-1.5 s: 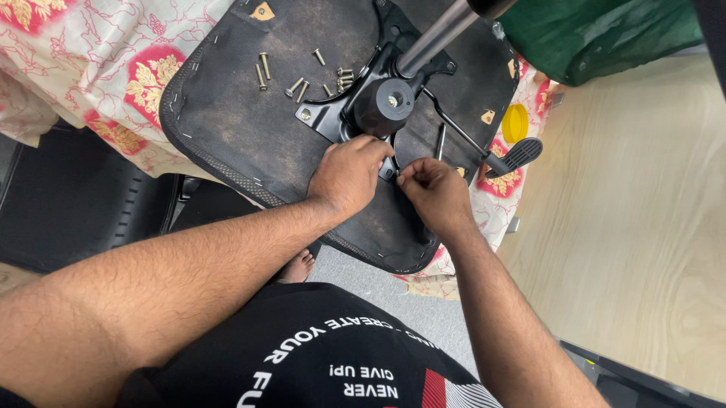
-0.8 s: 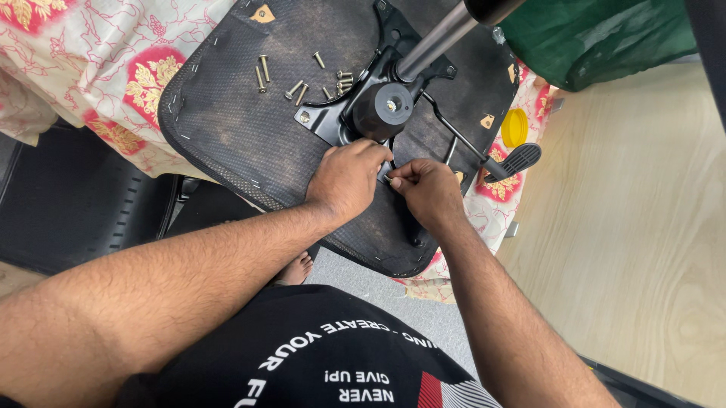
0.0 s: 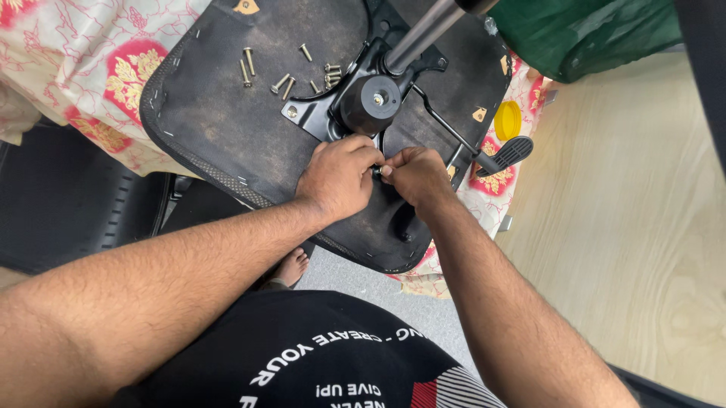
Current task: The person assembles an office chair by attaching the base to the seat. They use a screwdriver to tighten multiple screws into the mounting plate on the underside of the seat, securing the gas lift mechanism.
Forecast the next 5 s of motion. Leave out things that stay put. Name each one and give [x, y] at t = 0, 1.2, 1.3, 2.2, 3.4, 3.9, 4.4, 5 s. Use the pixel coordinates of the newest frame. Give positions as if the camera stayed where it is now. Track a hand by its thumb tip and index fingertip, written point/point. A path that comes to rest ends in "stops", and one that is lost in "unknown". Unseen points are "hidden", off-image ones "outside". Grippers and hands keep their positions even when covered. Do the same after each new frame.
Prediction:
black-handled screwdriver: [432, 188] [423, 194] [424, 197] [432, 229] [440, 205] [442, 188] [439, 177] [439, 177]
left hand: [369, 173]/[377, 167] [385, 182]/[381, 167] stops
right hand: [381, 171]/[386, 175] [402, 193]/[442, 174] [410, 203]/[439, 181] [455, 238]/[445, 218] [479, 209]/[453, 199] [468, 196]/[462, 188] [459, 195]/[451, 174] [463, 198]/[459, 174]

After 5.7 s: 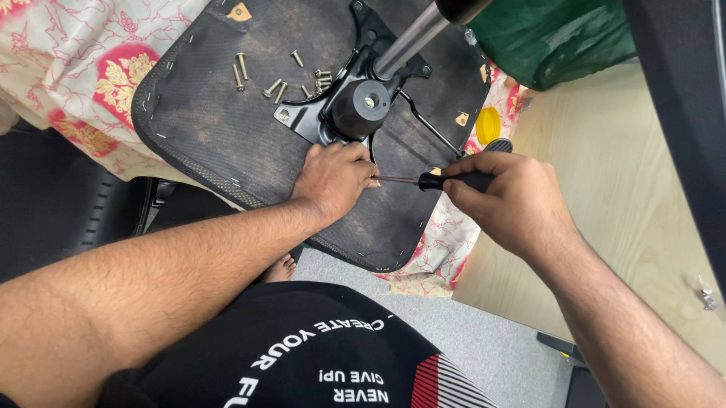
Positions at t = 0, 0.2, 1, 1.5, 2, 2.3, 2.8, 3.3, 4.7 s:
black-handled screwdriver: [433, 181] [436, 179] [434, 187] [430, 182] [425, 191] [429, 200] [423, 207] [424, 220] [428, 214]
right hand: [449, 192]/[452, 177] [450, 180]/[456, 173] [444, 190]/[456, 184] [438, 191]/[447, 178] [431, 192]/[450, 190] [445, 226]/[448, 191] [429, 230]/[445, 221] [428, 237]/[444, 234] [437, 237]/[447, 216]

